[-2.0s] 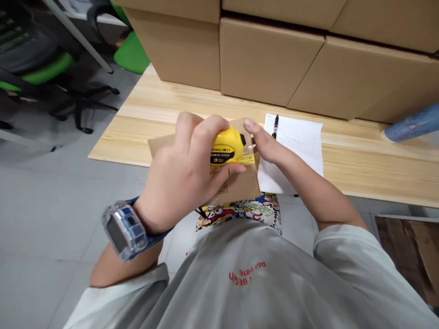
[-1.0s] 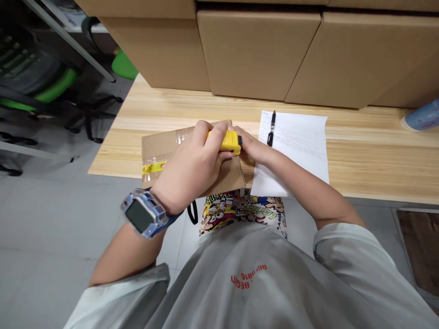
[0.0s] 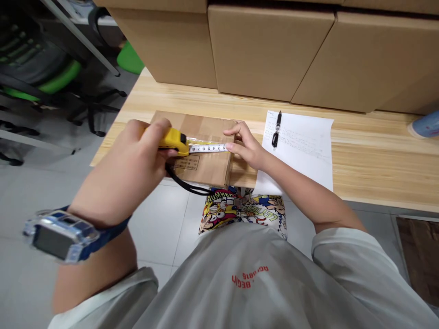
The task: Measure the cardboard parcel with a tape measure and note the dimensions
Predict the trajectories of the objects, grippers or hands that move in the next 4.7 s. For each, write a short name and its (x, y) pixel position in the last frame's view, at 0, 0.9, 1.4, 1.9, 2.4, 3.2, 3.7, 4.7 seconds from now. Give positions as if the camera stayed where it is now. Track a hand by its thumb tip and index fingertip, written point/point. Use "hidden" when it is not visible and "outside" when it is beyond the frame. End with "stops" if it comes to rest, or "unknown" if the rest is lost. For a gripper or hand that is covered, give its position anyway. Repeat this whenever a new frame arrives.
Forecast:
yellow tape measure: (173, 142) (117, 122) (119, 138) (157, 124) (199, 110) (184, 129) (165, 168) (162, 213)
small SF cardboard parcel: (195, 151) (186, 147) (186, 149) (194, 152) (203, 150) (200, 152) (187, 148) (190, 150)
left hand: (164, 151)/(171, 126) (127, 132)/(110, 112) (117, 154)/(106, 122) unknown
right hand: (223, 147)/(223, 136) (228, 146)/(228, 135) (229, 142)/(226, 134) (232, 144)/(227, 133) (234, 140)/(228, 133) (232, 146)/(227, 139) (234, 147)/(230, 139) (231, 142)/(203, 125)

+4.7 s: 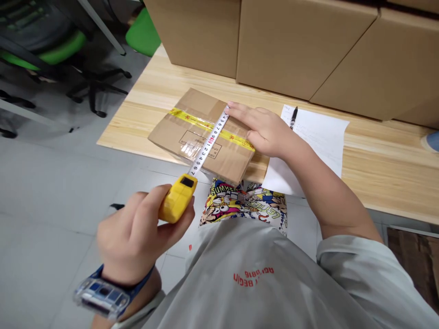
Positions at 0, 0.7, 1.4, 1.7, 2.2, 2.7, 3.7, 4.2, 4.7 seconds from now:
yellow tape measure: (178, 198) (206, 131) (220, 109) (214, 111) (203, 94) (235, 103) (218, 97) (175, 91) (128, 84)
small SF cardboard parcel: (206, 137) (205, 147) (207, 139) (214, 135) (231, 124) (212, 125) (207, 132) (193, 125) (195, 126)
left hand: (183, 198)/(174, 184) (214, 137)/(198, 122) (227, 119)/(212, 97) (224, 122)/(204, 96) (203, 124)/(193, 33) (222, 114)/(240, 68) (201, 103)/(223, 68) unknown
right hand: (248, 134)/(222, 113) (244, 140)/(215, 114) (252, 125)/(244, 128) unknown

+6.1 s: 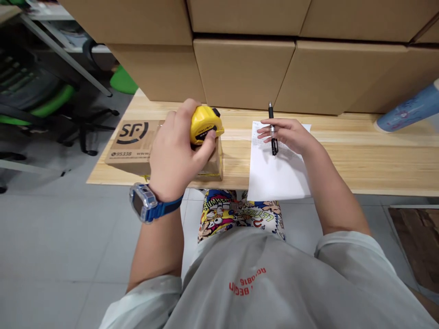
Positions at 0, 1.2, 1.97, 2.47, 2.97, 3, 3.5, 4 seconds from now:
yellow tape measure: (205, 124) (204, 127) (199, 127) (174, 184) (201, 160) (204, 159) (222, 144) (223, 145)
small SF cardboard parcel: (158, 150) (158, 150) (158, 150) (158, 150) (186, 165) (188, 164) (191, 160) (184, 155)
black pen: (272, 129) (281, 133) (274, 139) (272, 135) stops
left hand: (210, 133)/(203, 106) (211, 135)/(200, 109) (207, 138)/(194, 109) (180, 190)/(162, 168) (199, 166)/(200, 144) (203, 164)/(204, 142) (219, 153)/(221, 132) (213, 150)/(226, 129)
right hand: (269, 135)/(260, 123) (262, 143)/(264, 143) (279, 133)/(273, 131) (221, 174)/(212, 121) (218, 122)/(208, 136) (219, 121)/(208, 138) (233, 120)/(219, 116) (235, 115)/(212, 126)

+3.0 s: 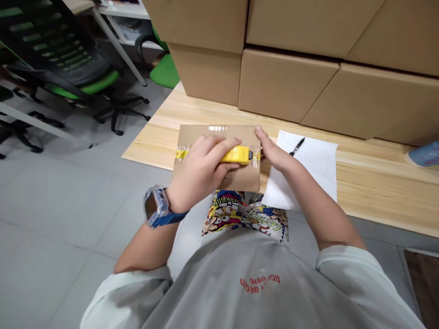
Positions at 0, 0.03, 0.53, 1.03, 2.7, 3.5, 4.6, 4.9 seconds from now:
yellow tape measure: (235, 155) (237, 155) (251, 145) (253, 146) (161, 115) (165, 138) (229, 135) (226, 121)
small SF cardboard parcel: (218, 157) (219, 157) (222, 154) (218, 148) (215, 143) (222, 150) (225, 156) (224, 154)
left hand: (231, 160)/(238, 141) (234, 159)/(241, 140) (247, 153)/(253, 134) (244, 148)/(259, 132) (165, 117)/(166, 102) (160, 143)/(163, 123) (235, 135)/(222, 129) (227, 127)/(223, 118)
right hand: (255, 124)/(237, 136) (255, 123)/(236, 137) (268, 125)/(251, 119) (273, 120)/(243, 128) (247, 153)/(246, 136) (252, 151)/(248, 135) (246, 140)/(241, 129) (248, 144)/(245, 128)

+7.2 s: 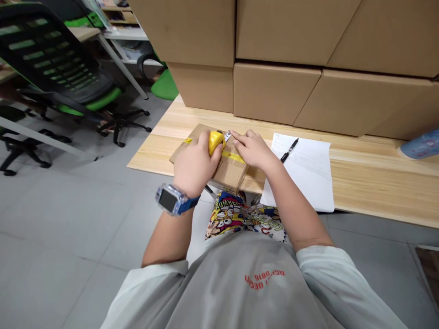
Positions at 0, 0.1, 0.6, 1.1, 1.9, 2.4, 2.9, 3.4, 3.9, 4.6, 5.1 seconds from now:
yellow tape measure: (216, 141) (219, 137) (225, 128) (223, 133) (210, 143) (217, 148) (243, 150) (239, 141) (229, 139) (161, 128) (134, 127)
small SF cardboard parcel: (214, 157) (214, 158) (213, 156) (211, 156) (210, 157) (206, 154) (210, 152) (215, 152) (211, 155) (206, 150) (205, 151)
left hand: (220, 146)/(210, 136) (222, 142)/(213, 133) (225, 133)/(217, 117) (224, 141)/(216, 126) (211, 151)/(202, 135) (209, 156)/(216, 131) (224, 152)/(244, 135) (214, 148)/(237, 131) (210, 139)/(230, 122) (145, 133)/(157, 113) (118, 135)/(126, 113)
right hand: (234, 140)/(230, 130) (234, 140)/(230, 130) (236, 141)/(233, 120) (244, 136)/(252, 128) (238, 153)/(246, 145) (223, 180)/(247, 129) (221, 181)/(240, 133) (218, 183)/(243, 134) (217, 181)/(222, 152) (225, 175)/(238, 146) (229, 176)/(240, 140)

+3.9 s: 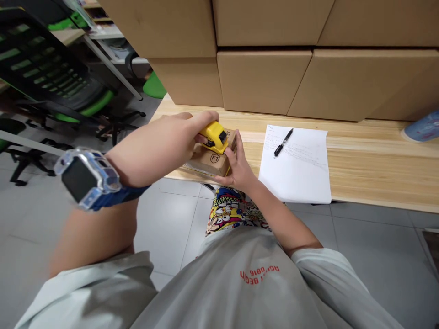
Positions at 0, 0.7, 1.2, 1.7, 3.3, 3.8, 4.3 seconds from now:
yellow tape measure: (214, 136) (143, 129) (117, 131) (136, 128) (209, 138) (209, 133) (213, 127)
small SF cardboard parcel: (199, 154) (190, 149) (192, 150) (188, 153) (189, 143) stops
black pen: (283, 142) (283, 142) (283, 142) (283, 142) (284, 134) (300, 125) (296, 129)
left hand: (192, 138)/(214, 117) (126, 136)/(138, 114) (100, 140)/(107, 116) (119, 133)/(130, 114) (205, 148)/(204, 119) (217, 145)/(200, 118) (219, 145)/(207, 110)
right hand: (209, 179)/(212, 150) (217, 173)/(223, 142) (223, 173)/(227, 136) (219, 172)/(229, 142) (288, 137)/(291, 137) (276, 132)/(284, 135) (274, 146)/(273, 144)

